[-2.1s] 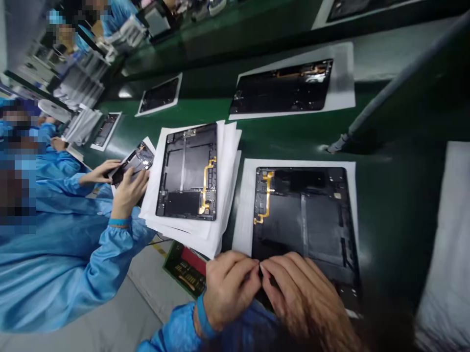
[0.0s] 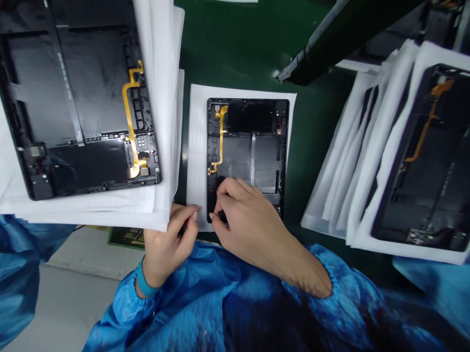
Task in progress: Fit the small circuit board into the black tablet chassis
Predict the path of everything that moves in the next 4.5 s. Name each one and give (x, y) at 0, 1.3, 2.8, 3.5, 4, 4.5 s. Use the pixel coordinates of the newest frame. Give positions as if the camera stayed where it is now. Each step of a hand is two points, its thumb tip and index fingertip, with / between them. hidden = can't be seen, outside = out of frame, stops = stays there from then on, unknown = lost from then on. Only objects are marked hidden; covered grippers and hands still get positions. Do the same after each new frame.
black tablet chassis: (246, 159) (247, 155) (256, 153) (251, 152) stops
thin black pry tool: (222, 217) (225, 221) (273, 253) (245, 245) (236, 246) (241, 238)
left hand: (192, 216)/(200, 210) (216, 215)/(206, 219) (217, 215)/(207, 219) (213, 215)/(207, 218) stops
right hand: (217, 210)/(218, 215) (222, 214)/(222, 215) (256, 239)/(240, 226) (227, 232)/(223, 220) (223, 236)/(217, 218) (225, 229)/(225, 218)

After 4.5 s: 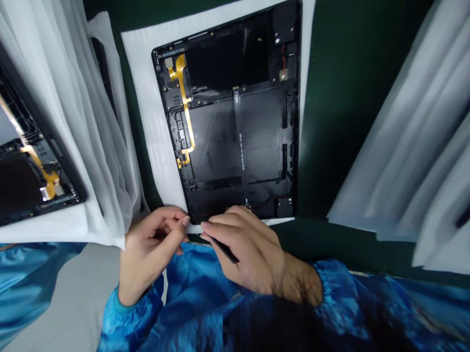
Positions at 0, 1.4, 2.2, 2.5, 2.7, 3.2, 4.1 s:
thin black pry tool: (225, 249) (218, 254) (222, 252) (222, 235) (221, 232) (222, 232) (220, 222)
right hand: (207, 236)/(200, 226) (205, 232)/(197, 229) (203, 234)/(198, 236) (211, 220)/(211, 228) (204, 220)/(209, 227) (203, 216)/(213, 228) (201, 214)/(215, 222)

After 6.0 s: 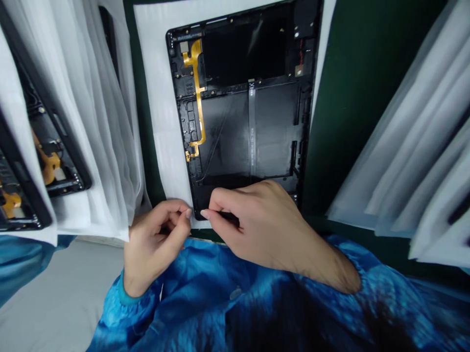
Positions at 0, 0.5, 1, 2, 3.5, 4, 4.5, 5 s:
thin black pry tool: (228, 217) (229, 216) (228, 216) hidden hidden hidden (270, 241) (256, 238)
left hand: (191, 213)/(191, 216) (190, 213)/(191, 215) (190, 212)/(191, 216) (189, 223)/(191, 221) (203, 218)/(203, 214) (202, 219)/(216, 211) (208, 220)/(227, 207) (195, 224)/(202, 217)
right hand: (211, 209)/(226, 220) (210, 209)/(227, 220) (210, 207)/(225, 218) (222, 225)/(234, 241) (235, 222)/(237, 236) (240, 221)/(239, 237) (243, 224)/(249, 225) (232, 224)/(241, 231)

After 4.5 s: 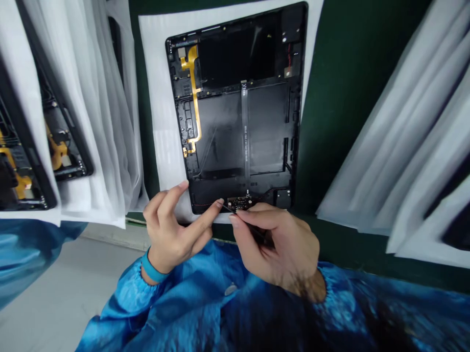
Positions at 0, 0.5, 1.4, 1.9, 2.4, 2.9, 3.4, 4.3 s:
thin black pry tool: (256, 232) (243, 229) (241, 229) (230, 237) (233, 237) (233, 237) (238, 235) (227, 212)
left hand: (202, 214)/(219, 202) (189, 217)/(195, 210) (191, 216)/(197, 212) (190, 216)/(195, 211) (188, 215)/(194, 209) (192, 215)/(197, 208) (192, 213)/(206, 208) (194, 215)/(204, 207)
right hand: (232, 216)/(237, 216) (223, 216)/(229, 221) (220, 215)/(225, 221) (211, 216)/(214, 228) (213, 218)/(213, 227) (214, 217)/(215, 228) (219, 219)/(220, 223) (206, 202)/(212, 208)

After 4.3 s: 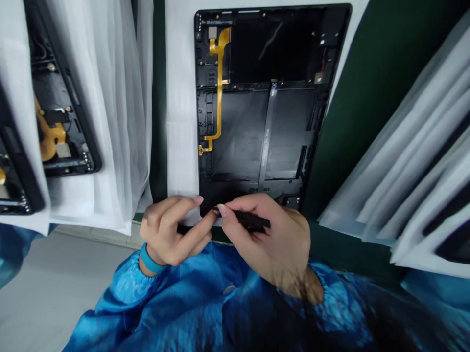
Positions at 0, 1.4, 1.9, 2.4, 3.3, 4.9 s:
black tablet chassis: (261, 112) (262, 114) (259, 115) (257, 114) (258, 114) (258, 122)
thin black pry tool: (246, 219) (285, 218) (296, 230) (262, 252) (264, 251) (352, 250)
left hand: (201, 218)/(215, 211) (199, 218)/(220, 209) (201, 216)/(234, 208) (205, 216)/(233, 208) (194, 217)/(212, 213) (195, 210)/(222, 204)
right hand: (221, 206)/(228, 213) (255, 202)/(269, 213) (256, 215)/(276, 219) (244, 223)/(255, 254) (243, 229)/(256, 254) (445, 283)/(331, 251)

